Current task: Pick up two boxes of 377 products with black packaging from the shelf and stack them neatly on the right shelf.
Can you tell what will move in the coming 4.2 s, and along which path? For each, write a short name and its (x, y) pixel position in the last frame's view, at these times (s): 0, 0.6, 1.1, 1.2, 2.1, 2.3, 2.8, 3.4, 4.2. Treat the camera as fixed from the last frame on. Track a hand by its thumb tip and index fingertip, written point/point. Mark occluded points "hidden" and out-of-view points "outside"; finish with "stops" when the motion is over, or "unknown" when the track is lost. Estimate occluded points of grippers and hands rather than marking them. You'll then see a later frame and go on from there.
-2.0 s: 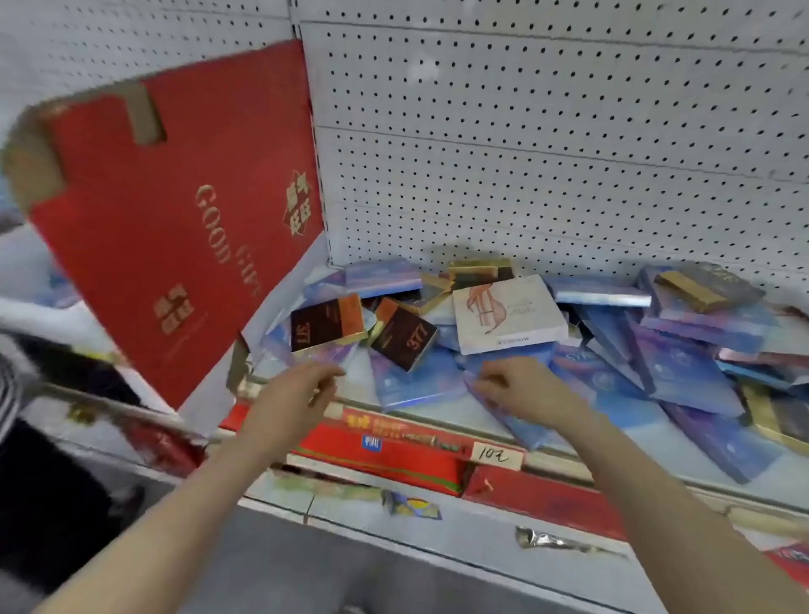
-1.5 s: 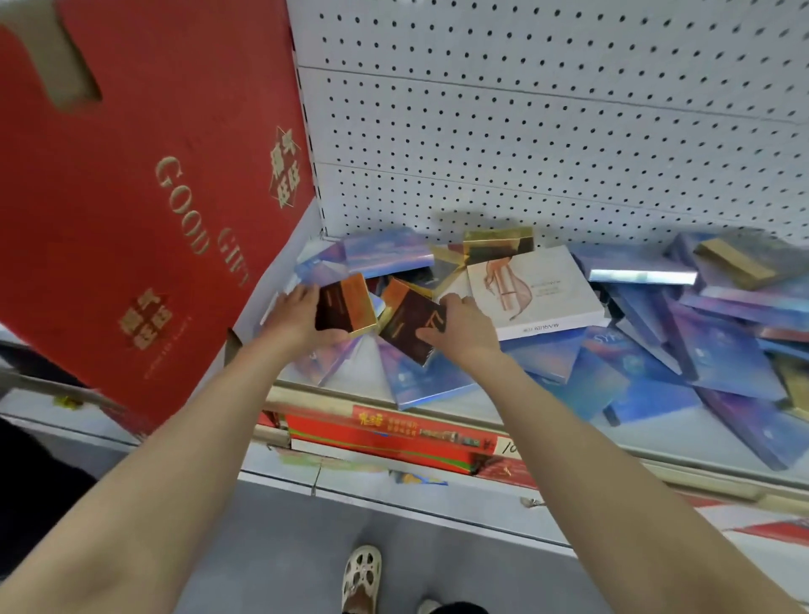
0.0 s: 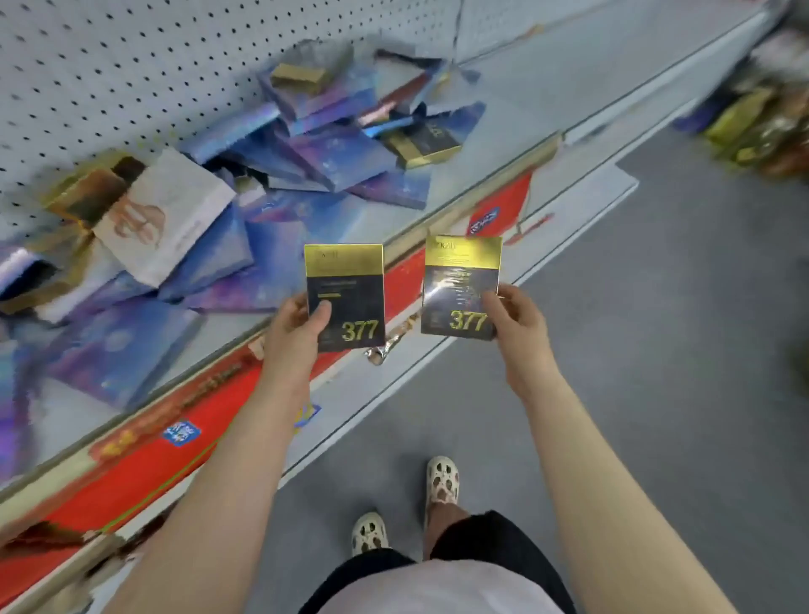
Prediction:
black and gold 377 box: (345, 296) (649, 188) (729, 97) (743, 74) outside outside outside outside outside
black and gold 377 box: (460, 286) (734, 229) (789, 141) (797, 119) outside outside outside outside outside
left hand: (329, 305)/(329, 297) (615, 198)/(616, 191) (697, 111)/(697, 106) (712, 88)/(713, 83) outside outside outside outside outside
right hand: (484, 294)/(480, 292) (752, 245)/(750, 242) (800, 155)/(799, 156) (808, 132)/(808, 132) outside outside outside outside outside

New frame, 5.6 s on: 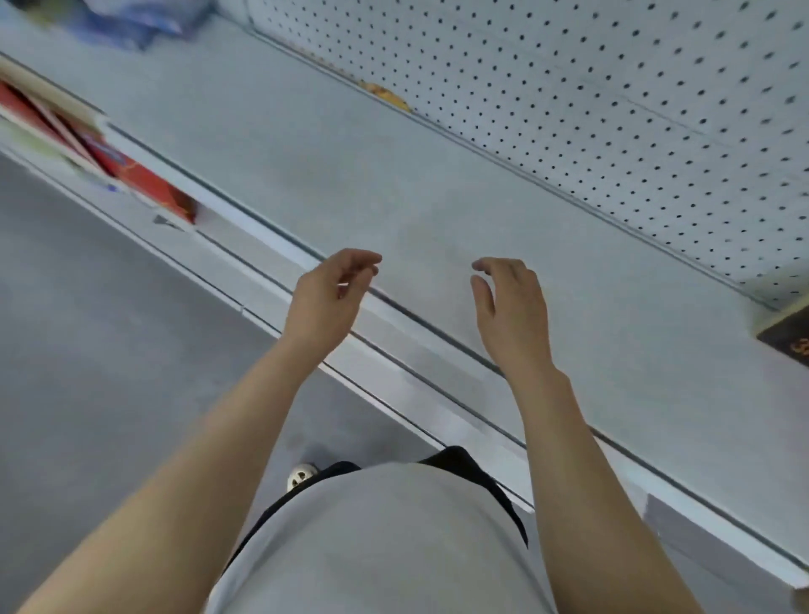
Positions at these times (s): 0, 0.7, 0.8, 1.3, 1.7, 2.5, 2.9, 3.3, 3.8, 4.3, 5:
left hand: (367, 272)/(382, 261) outside outside outside outside outside outside outside outside outside outside
right hand: (481, 279)/(477, 269) (48, 250)/(50, 242) (20, 229)/(21, 223) outside outside outside outside outside outside outside outside

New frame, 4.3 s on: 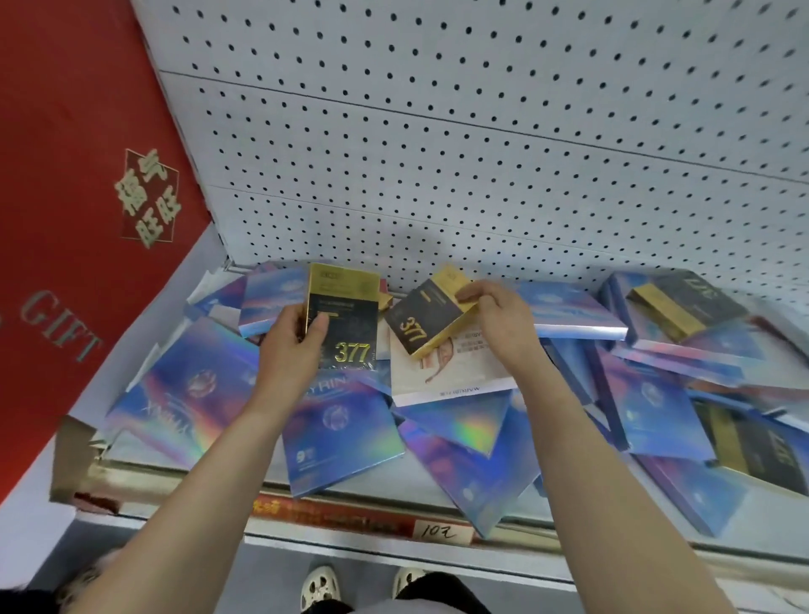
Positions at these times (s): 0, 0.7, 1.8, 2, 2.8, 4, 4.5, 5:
black and gold 377 box: (343, 317) (489, 436) outside outside outside outside outside outside
black and gold 377 box: (431, 311) (605, 502) outside outside outside outside outside outside
left hand: (323, 314)/(322, 314) (444, 388)/(447, 385) outside outside outside outside outside outside
right hand: (484, 299)/(458, 299) (654, 495)/(648, 492) outside outside outside outside outside outside

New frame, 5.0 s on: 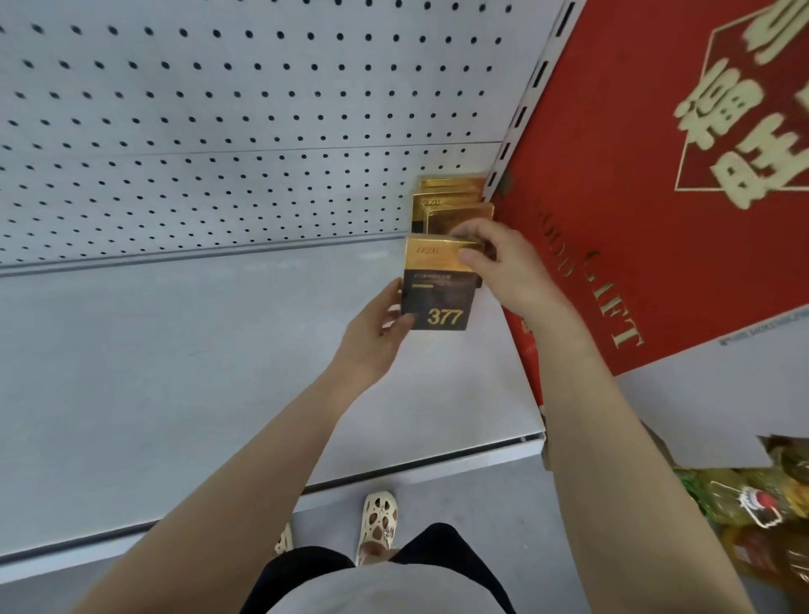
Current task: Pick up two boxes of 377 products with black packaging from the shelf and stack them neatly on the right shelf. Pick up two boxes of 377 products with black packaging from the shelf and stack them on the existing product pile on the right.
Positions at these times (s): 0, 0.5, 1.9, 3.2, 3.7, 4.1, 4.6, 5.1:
left hand: (407, 312)/(407, 277) (417, 300)/(413, 260) outside unknown
right hand: (463, 250)/(450, 234) (459, 257)/(458, 220) outside unknown

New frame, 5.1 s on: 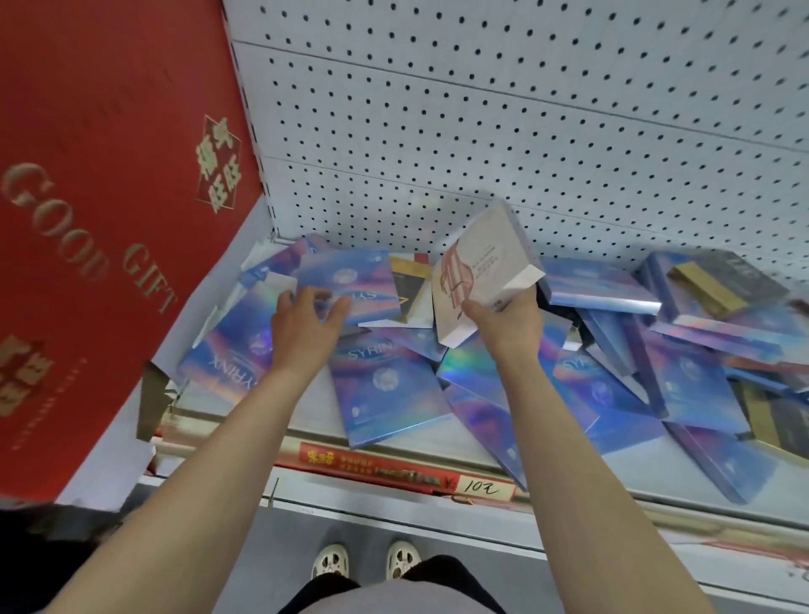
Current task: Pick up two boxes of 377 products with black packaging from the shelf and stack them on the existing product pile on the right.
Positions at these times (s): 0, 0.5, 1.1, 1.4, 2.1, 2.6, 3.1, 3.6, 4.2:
white box with pink serum picture: (487, 271) (497, 255) (537, 275) (561, 311) (793, 587) outside outside outside outside
blue holographic SYRINX box: (350, 285) (376, 274) (437, 292) (435, 273) (614, 475) outside outside outside outside
left hand: (346, 303)/(328, 300) (337, 255)/(321, 240) (390, 312)/(380, 279) (408, 299)/(393, 288) (626, 393)/(612, 407) outside outside outside outside
right hand: (464, 303)/(504, 288) (525, 243)/(544, 226) (552, 284)/(584, 276) (586, 306)/(619, 308) outside outside outside outside outside

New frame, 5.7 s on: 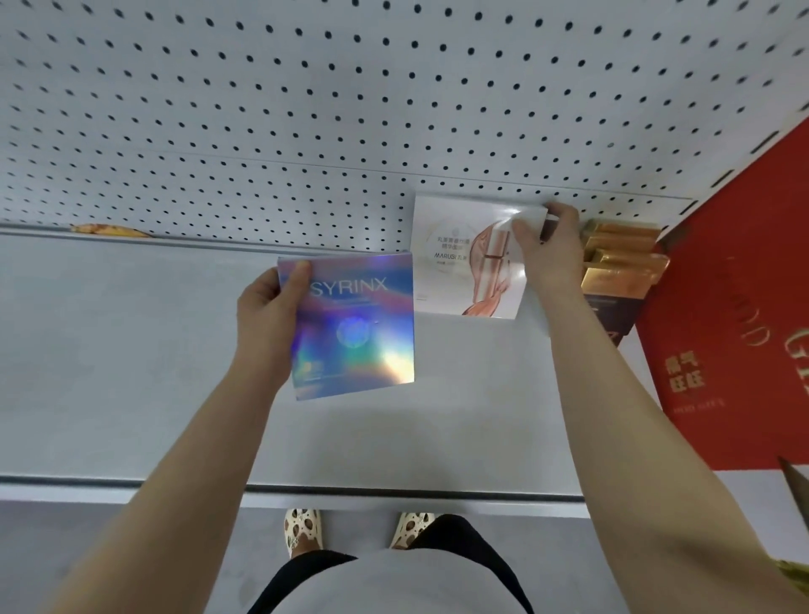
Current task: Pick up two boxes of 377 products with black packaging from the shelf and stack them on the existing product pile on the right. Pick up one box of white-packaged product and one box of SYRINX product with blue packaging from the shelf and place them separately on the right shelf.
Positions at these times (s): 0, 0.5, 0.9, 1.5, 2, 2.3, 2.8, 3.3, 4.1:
blue holographic SYRINX box: (350, 324) (325, 311) (304, 250) (317, 241) (304, 234) (308, 234) (308, 234) hidden hidden
left hand: (308, 265)/(316, 279) (251, 263)/(258, 269) (212, 282)/(221, 261) (223, 282)/(227, 254) (185, 288)/(194, 268) (73, 394)/(87, 369) outside outside outside
right hand: (521, 221)/(548, 204) (329, 261)/(326, 252) (289, 212)/(290, 193) (307, 222)/(299, 185) (302, 235)/(299, 201) (215, 330)/(212, 296) outside outside outside

